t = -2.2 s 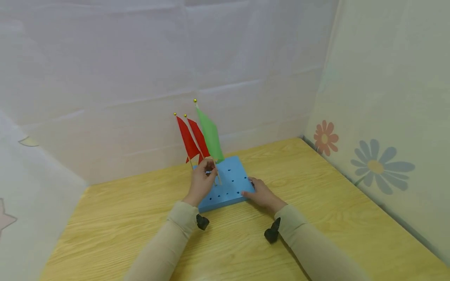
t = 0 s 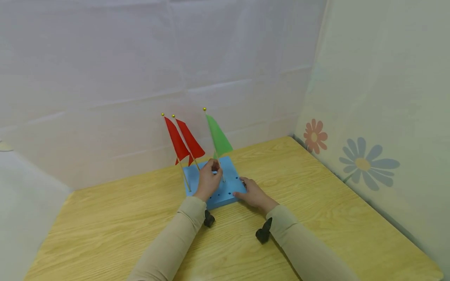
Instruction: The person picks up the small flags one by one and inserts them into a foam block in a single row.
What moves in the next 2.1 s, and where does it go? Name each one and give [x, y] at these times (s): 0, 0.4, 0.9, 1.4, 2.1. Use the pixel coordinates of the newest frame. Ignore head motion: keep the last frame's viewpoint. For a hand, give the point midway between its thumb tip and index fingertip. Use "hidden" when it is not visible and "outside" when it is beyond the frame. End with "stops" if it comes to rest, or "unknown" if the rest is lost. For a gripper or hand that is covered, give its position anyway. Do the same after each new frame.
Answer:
left hand: [225, 168] [226, 169] [227, 170] [226, 172] [199, 186]

